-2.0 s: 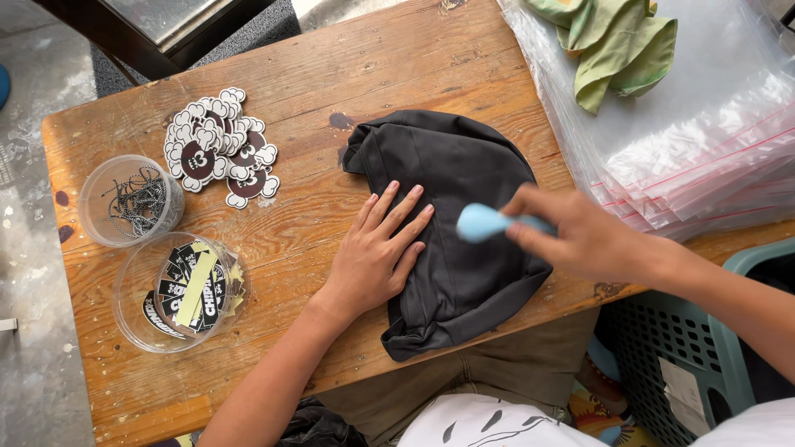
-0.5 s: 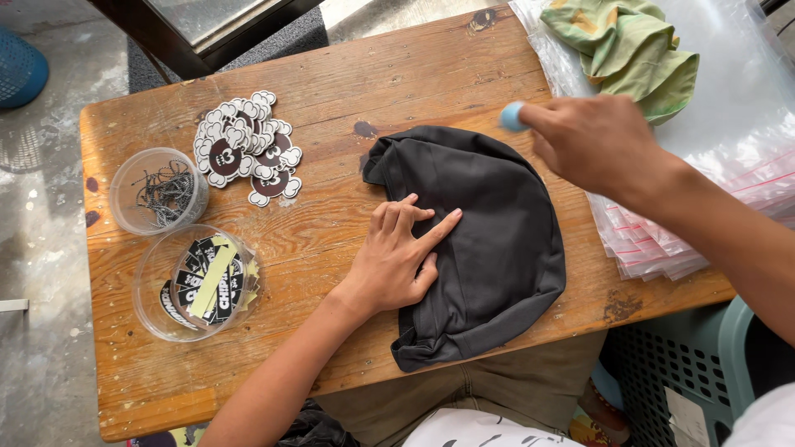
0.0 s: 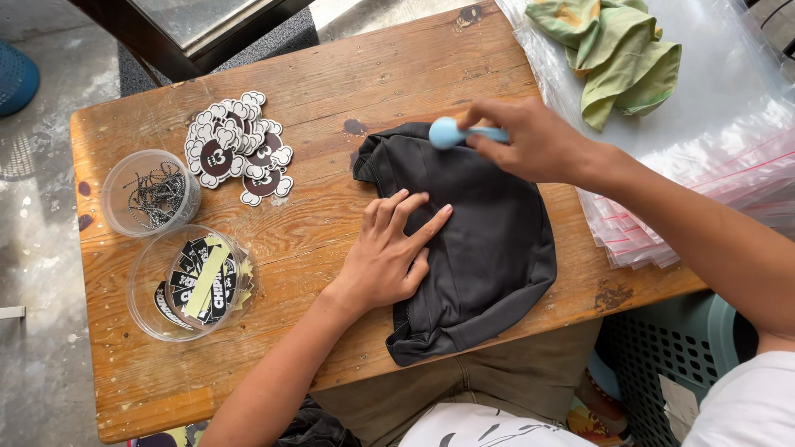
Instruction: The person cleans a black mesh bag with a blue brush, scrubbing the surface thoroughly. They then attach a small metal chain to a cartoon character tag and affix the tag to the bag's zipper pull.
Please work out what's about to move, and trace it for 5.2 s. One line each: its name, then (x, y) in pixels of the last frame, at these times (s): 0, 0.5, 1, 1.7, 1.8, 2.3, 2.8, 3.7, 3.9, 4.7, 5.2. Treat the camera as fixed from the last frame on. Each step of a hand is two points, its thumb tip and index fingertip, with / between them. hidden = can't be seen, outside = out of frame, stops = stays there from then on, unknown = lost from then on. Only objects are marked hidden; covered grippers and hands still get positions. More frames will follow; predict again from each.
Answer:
black mesh bag: (462, 241) (462, 241) (462, 241) (462, 241) (462, 241) (462, 241) (462, 241) (462, 241) (462, 241) (449, 234) (444, 219)
blue brush: (482, 134) (558, 155) (506, 143) (460, 245) (434, 186) (493, 292) (565, 263) (538, 255) (527, 201) (408, 176) (480, 182)
left hand: (423, 255)/(451, 211) (424, 252)/(450, 211) (424, 255)/(452, 212) (391, 229)/(394, 199) (391, 229)/(394, 198) (421, 247)/(393, 198) (421, 253)/(397, 198) (420, 254)/(418, 204) (408, 236)/(406, 202) (302, 223)/(312, 214) (415, 260)/(429, 220)
right hand: (476, 143)/(468, 128) (549, 167)/(544, 156) (515, 157)/(501, 143) (468, 260)/(437, 244) (441, 194)/(422, 179) (494, 304)/(472, 297) (562, 277)/(542, 273) (535, 272)/(517, 265) (515, 222)/(530, 205) (408, 218)/(425, 197) (486, 207)/(495, 196)

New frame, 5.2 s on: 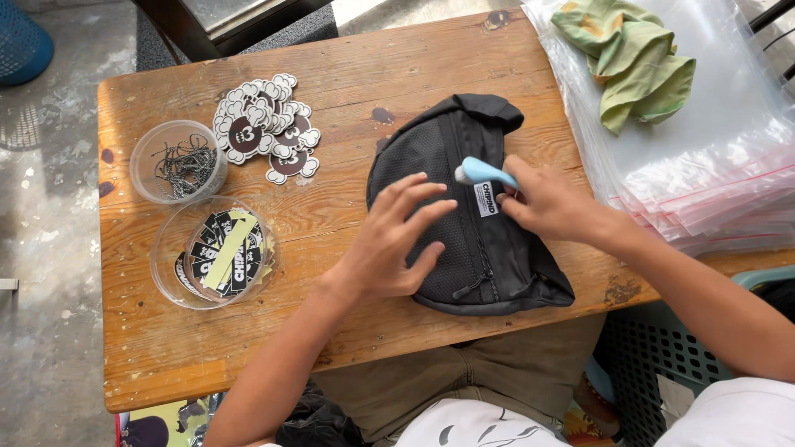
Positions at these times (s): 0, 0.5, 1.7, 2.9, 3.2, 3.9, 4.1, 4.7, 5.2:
blue brush: (499, 175) (536, 252) hidden hidden hidden hidden hidden (718, 150) (718, 150)
cartoon character tag: (245, 135) (245, 135) (245, 135) (245, 135) (245, 135) (254, 132) (251, 123) (506, 210) (508, 231)
small metal chain: hidden hidden hidden hidden (148, 100) (363, 164) (417, 179) (560, 222) (537, 226)
left hand: (439, 241)/(457, 202) (448, 261)/(461, 224) (420, 252)/(423, 225) (233, 228)/(200, 189) (237, 230)/(201, 189) (236, 229)/(204, 186) (230, 229)/(202, 188) (508, 204)/(506, 195) (515, 222)/(513, 217)
right hand: (503, 200)/(513, 190) (529, 262)/(513, 257) (607, 166)/(611, 147) (186, 156)/(195, 156) (121, 78)/(129, 83) (271, 141)/(285, 140) (271, 129)/(281, 132) (547, 222)/(540, 218) (544, 235)/(536, 219)

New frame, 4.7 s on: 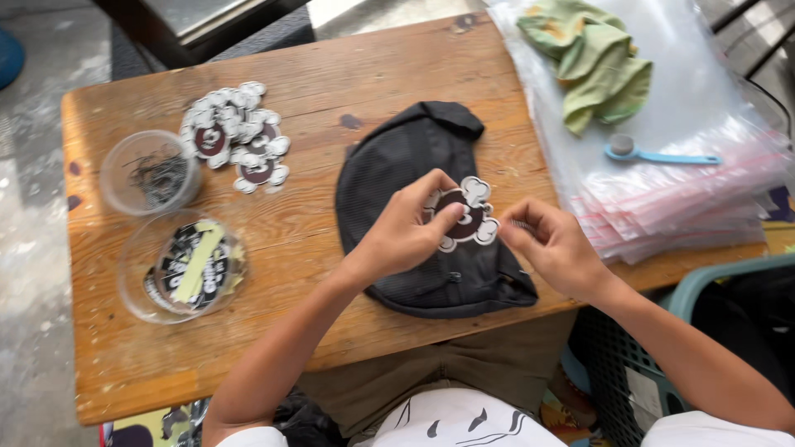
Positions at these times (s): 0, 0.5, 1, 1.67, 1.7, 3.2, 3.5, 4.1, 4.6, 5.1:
cartoon character tag: (460, 215) (462, 236) (467, 242) (470, 241) (470, 241) (460, 256) stops
small metal chain: (514, 225) (491, 230) (492, 238) (495, 233) (495, 233) (485, 257) (484, 257) (488, 257) (493, 255) (495, 254)
left hand: (461, 210)/(460, 201) (467, 227)/(466, 222) (470, 231)/(472, 226) (473, 231)/(476, 227) (473, 231)/(477, 227) (477, 258)/(499, 234) (481, 265)/(498, 244) (488, 263)/(491, 250) (488, 258)/(486, 259) (492, 257)/(493, 258)
right hand: (502, 225)/(496, 221) (497, 239)/(490, 223) (498, 243)/(489, 236) (505, 238)/(499, 218) (506, 237)/(500, 220) (491, 261)/(482, 259) (497, 259)/(484, 255) (505, 255)/(494, 249) stops

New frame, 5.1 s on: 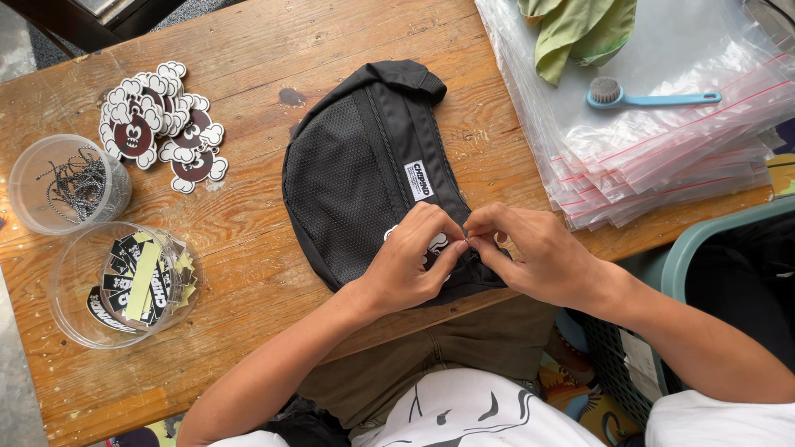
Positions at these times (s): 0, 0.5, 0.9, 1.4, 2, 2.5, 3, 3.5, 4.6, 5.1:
cartoon character tag: (430, 247) (431, 251) (435, 254) (437, 253) (441, 251) (441, 251) (440, 252) (440, 252) (441, 251) (437, 266)
small metal chain: (466, 238) (469, 244) (475, 249) (476, 239) (470, 243) (478, 248) (476, 248) (473, 247) (475, 249) (462, 257)
left hand: (462, 243)/(463, 244) (464, 240)/(468, 242) (469, 249)/(474, 249) (468, 248)/(474, 246) (478, 250)/(478, 242) (476, 246)/(477, 248) (475, 246)/(475, 248) (474, 247)/(474, 247) (474, 246)/(475, 246) (446, 230)/(475, 217)
right hand: (476, 239)/(468, 231) (474, 256)/(473, 251) (493, 234)/(494, 233) (484, 236)/(485, 236) (475, 242)/(471, 242) (500, 256)/(498, 248) (492, 250)/(493, 258) (486, 257)/(492, 255) (484, 258)/(496, 261) (477, 264)/(488, 273)

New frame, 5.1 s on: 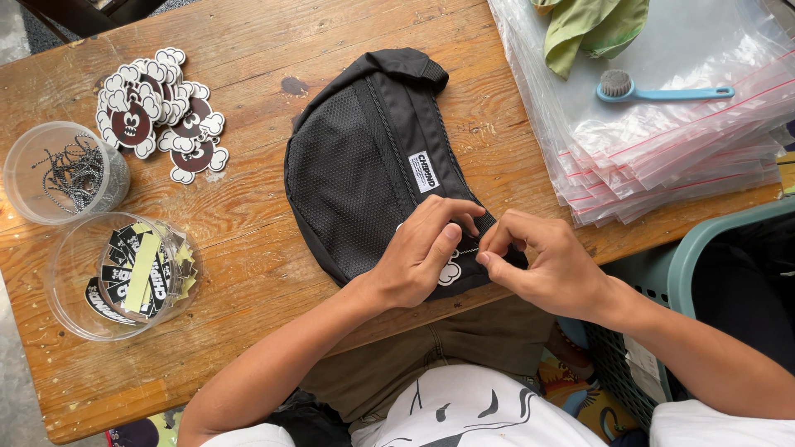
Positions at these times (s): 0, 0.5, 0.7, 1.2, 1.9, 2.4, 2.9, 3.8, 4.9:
small metal chain: (467, 252) (470, 248) (471, 246) (473, 242) (478, 237) (476, 243) stops
left hand: (453, 225)/(482, 212) (443, 224)/(475, 201) (451, 228)/(473, 210) (469, 246)/(469, 244) (472, 244)/(471, 244) (471, 244)/(470, 244) (473, 244)/(475, 246) (468, 237)/(482, 236) (466, 238)/(461, 252)
right hand: (483, 259)/(493, 269) (443, 254)/(449, 245) (454, 250)/(456, 250) (477, 242)/(474, 242) (485, 232)/(477, 230) (481, 244)/(472, 241) (483, 237)/(479, 243) (489, 233)/(482, 236) (486, 237)/(488, 241)

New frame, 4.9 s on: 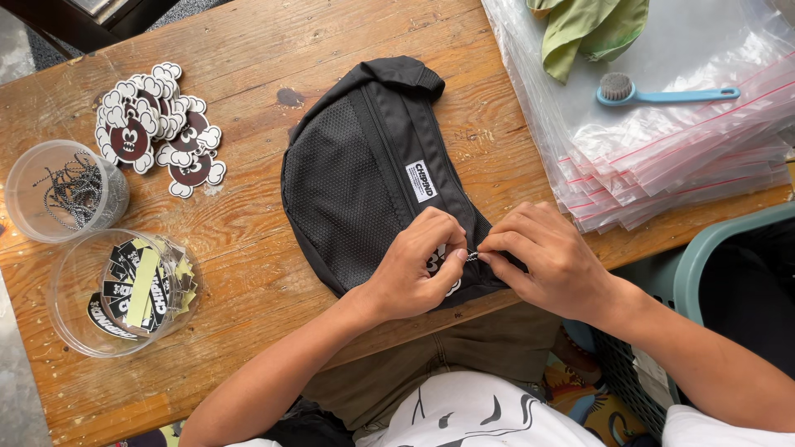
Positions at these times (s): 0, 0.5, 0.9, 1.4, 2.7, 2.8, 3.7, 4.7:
cartoon character tag: (435, 260) (435, 261) (433, 262) (435, 262) (436, 257) (436, 258) (411, 239) (438, 261)
left hand: (463, 248)/(458, 262) (462, 254)/(455, 264) (464, 250)/(461, 260) (470, 253)/(473, 257) (462, 248)/(455, 261) (460, 249)/(456, 260) (470, 250)/(472, 250) (462, 249)/(461, 260)

